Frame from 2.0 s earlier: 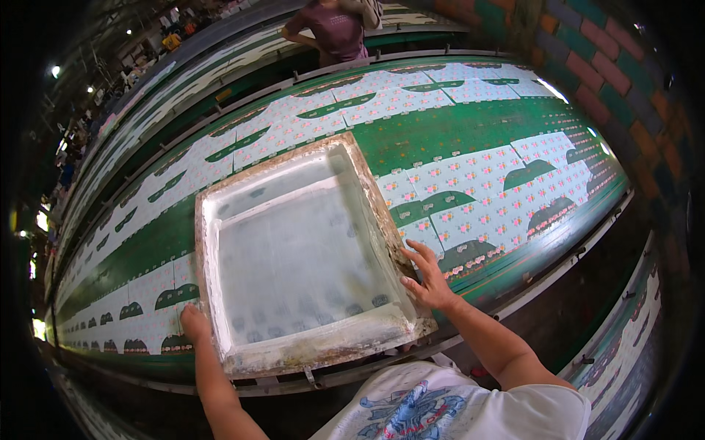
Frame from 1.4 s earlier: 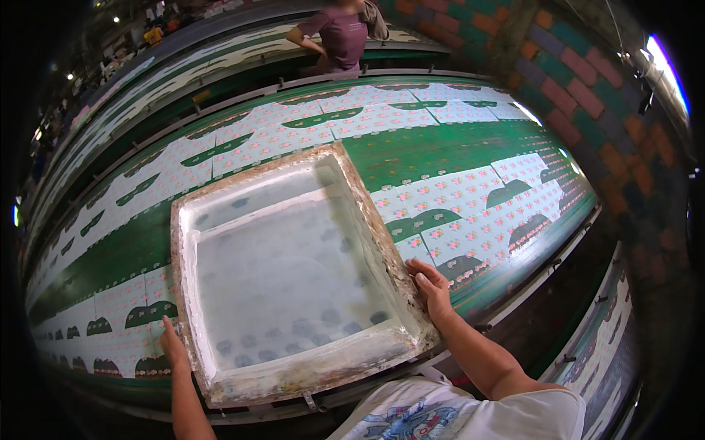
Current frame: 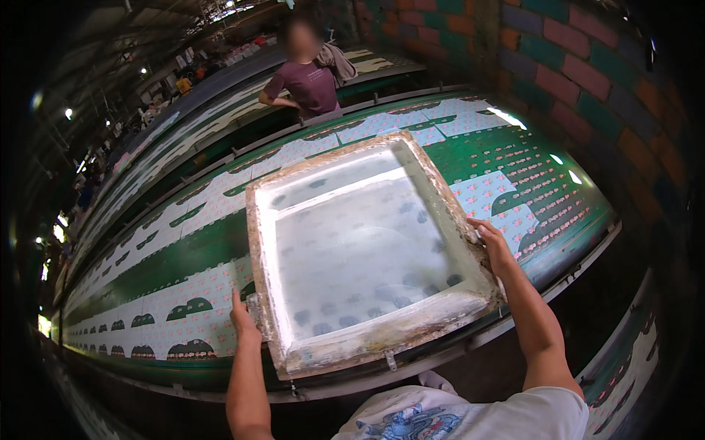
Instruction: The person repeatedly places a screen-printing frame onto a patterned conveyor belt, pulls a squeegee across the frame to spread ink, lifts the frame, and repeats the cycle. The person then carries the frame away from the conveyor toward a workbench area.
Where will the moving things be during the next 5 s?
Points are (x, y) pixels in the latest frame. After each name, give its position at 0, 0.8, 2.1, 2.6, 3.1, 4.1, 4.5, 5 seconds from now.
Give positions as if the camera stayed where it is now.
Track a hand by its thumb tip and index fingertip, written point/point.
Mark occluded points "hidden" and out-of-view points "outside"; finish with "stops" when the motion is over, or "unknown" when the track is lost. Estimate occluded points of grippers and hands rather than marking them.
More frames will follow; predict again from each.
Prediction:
wooden screen-printing frame: (361, 251) (411, 237) (412, 253) stops
long ink-stained squeegee: (380, 328) (463, 299) (458, 305) (440, 315) (423, 305) (401, 215) (396, 191) (404, 200)
left hand: (232, 289)/(254, 293) (306, 275)/(321, 277) (319, 277)/(325, 284) (315, 281)/(310, 275) (311, 285)/(305, 278) (315, 279)/(304, 272) (319, 275)/(309, 269) (318, 276)/(310, 269)
right hand: (479, 228)/(466, 222) (540, 207)/(524, 204) (470, 303)/(457, 295) (459, 313)/(446, 310) (438, 304)/(422, 295) (410, 211)/(396, 209) (406, 188)/(395, 186) (411, 198)/(400, 197)

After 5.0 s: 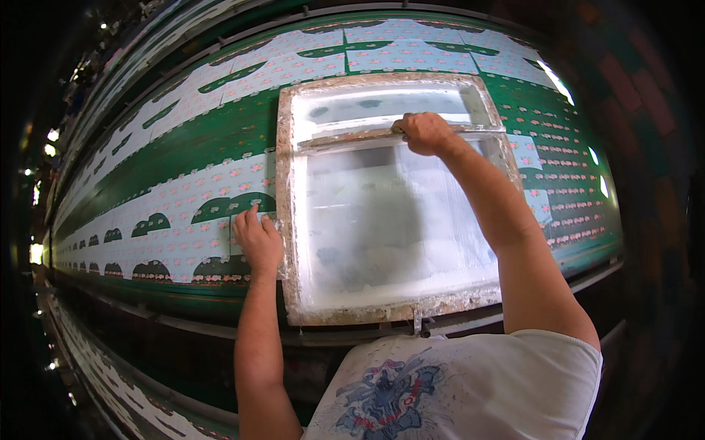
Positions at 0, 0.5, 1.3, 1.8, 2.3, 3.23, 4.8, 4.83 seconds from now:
wooden screen-printing frame: (397, 196) (397, 196) (406, 201) (420, 195) (411, 194) (498, 193) (602, 229) (602, 230)
long ink-stained squeegee: (401, 134) (395, 249) (425, 315) (457, 290) (457, 278) (558, 278) (649, 291) (649, 290)
left hand: (264, 218)/(255, 206) (262, 223)/(255, 212) (267, 228)/(260, 218) (276, 224)/(272, 231) (275, 214)/(275, 227) (355, 209)/(349, 219) (647, 304)/(627, 304) (648, 306)/(629, 305)
right hand: (411, 135)/(396, 129) (413, 248)/(401, 242) (423, 340)/(422, 313) (551, 260)/(555, 238) (550, 229)/(548, 212) (638, 223)/(625, 201) (669, 222)/(664, 216) (669, 221)/(664, 215)

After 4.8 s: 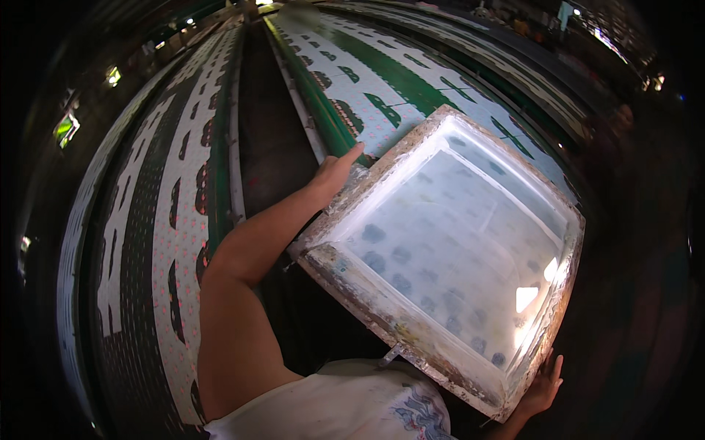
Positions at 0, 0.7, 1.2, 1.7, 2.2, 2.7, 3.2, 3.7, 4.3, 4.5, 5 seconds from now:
wooden screen-printing frame: (452, 255) (434, 295) (310, 370) (243, 438) outside outside (200, 404) (178, 307) (187, 280) (188, 279) (197, 280)
long ink-stained squeegee: (402, 319) (436, 406) outside outside outside outside (236, 387) (203, 268) (204, 232) (208, 234) (212, 245)
left hand: (357, 144)/(357, 166) (290, 294)/(294, 304) outside unknown
right hand: (562, 381)/(559, 353) (587, 349)/(577, 333) (520, 346)/(489, 331) (292, 408)/(263, 391) (174, 373)/(170, 378) (175, 364)/(170, 370) (163, 294)/(156, 303) (171, 204)/(165, 213) (182, 175)/(178, 185) (188, 189)/(180, 191) (213, 224)/(207, 233)

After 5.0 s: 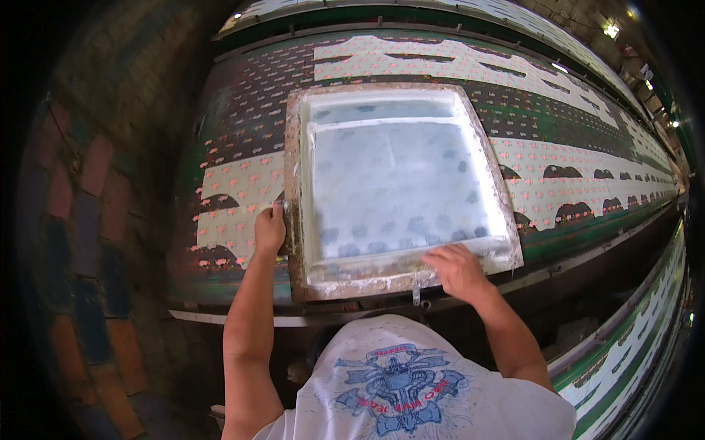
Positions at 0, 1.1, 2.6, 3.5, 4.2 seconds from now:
long ink-stained squeegee: (405, 264) (391, 209) (388, 118) (402, 262) (399, 261)
left hand: (277, 202)/(278, 212) (269, 206)/(265, 196) (270, 207)/(264, 195) (272, 207)/(273, 201) (269, 203)/(267, 204)
right hand: (437, 266)/(425, 256) (410, 209)/(392, 199) (400, 118)/(388, 115) (419, 263)/(405, 249) (495, 244)/(494, 231)

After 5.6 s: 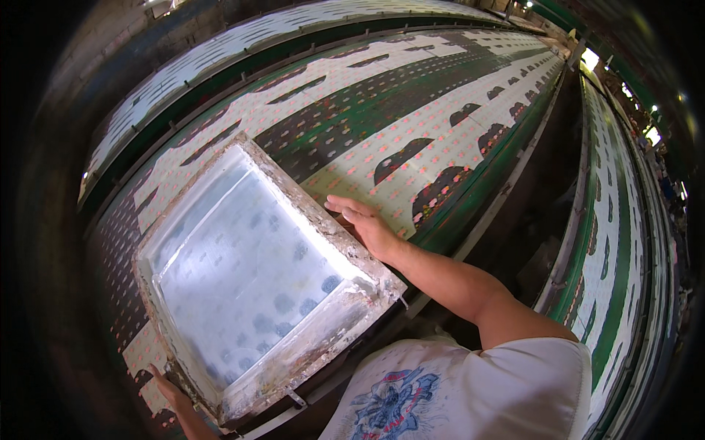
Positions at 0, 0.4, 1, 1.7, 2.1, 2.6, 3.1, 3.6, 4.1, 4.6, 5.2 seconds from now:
wooden screen-printing frame: (251, 284) (310, 212) (406, 148) (422, 148) (426, 155) stops
long ink-stained squeegee: (295, 350) (379, 261) (484, 166) (497, 156) (498, 162) (488, 170) (482, 167) (430, 123) (423, 117) (411, 104) (459, 143)
left hand: (149, 366)/(164, 366) (178, 309)/(208, 301) (358, 187)/(362, 200) (395, 172)/(401, 182) (392, 178)/(404, 194) (401, 178)/(389, 189) (398, 180)/(384, 189) (399, 186)/(388, 195) (399, 189)/(391, 200) (407, 176)/(396, 190) (402, 179)/(397, 190)
right hand: (342, 209)/(327, 200) (421, 133)/(405, 132) (488, 101)/(480, 101) (499, 113)/(494, 105) (513, 163)/(508, 159) (498, 163)/(488, 164) (490, 160)/(480, 160) (438, 119)/(425, 120) (427, 112)/(417, 114) (420, 101)/(408, 103) (468, 137)/(457, 141)

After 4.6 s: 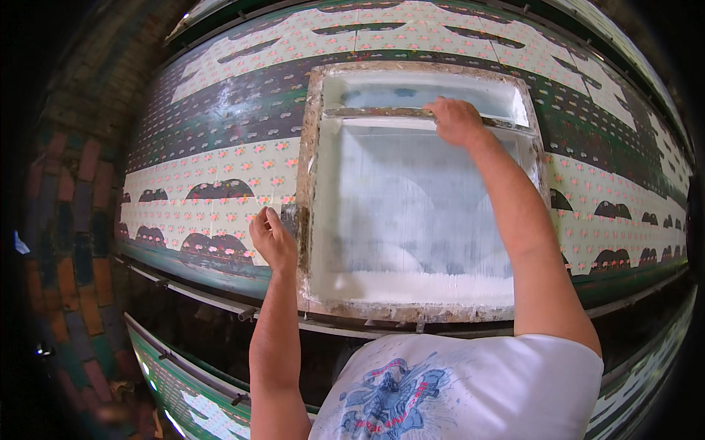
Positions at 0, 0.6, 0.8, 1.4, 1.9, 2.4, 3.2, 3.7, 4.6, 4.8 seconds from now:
wooden screen-printing frame: (421, 189) (421, 189) (421, 189) (425, 192) (426, 188) (430, 190) (453, 182) (557, 177) (619, 199) (620, 200)
long ink-stained squeegee: (427, 115) (418, 221) (413, 262) (421, 301) (424, 278) (453, 287) (475, 283) (592, 263) (651, 266) (653, 265)
left hand: (270, 209)/(268, 210) (272, 206)/(278, 208) (273, 205)/(278, 206) (288, 204)/(288, 211) (294, 200)/(284, 214) (293, 194)/(288, 214) (285, 176)/(286, 192) (458, 160)/(459, 178) (628, 212)/(616, 217) (632, 213)/(620, 220)
right hand: (444, 120)/(427, 111) (441, 225)/(421, 215) (434, 268)/(417, 256) (414, 323)/(415, 297) (533, 302)/(533, 285) (572, 230)/(564, 209) (603, 212)/(586, 192) (657, 206)/(645, 193) (677, 229)/(671, 220) (675, 229)/(671, 220)

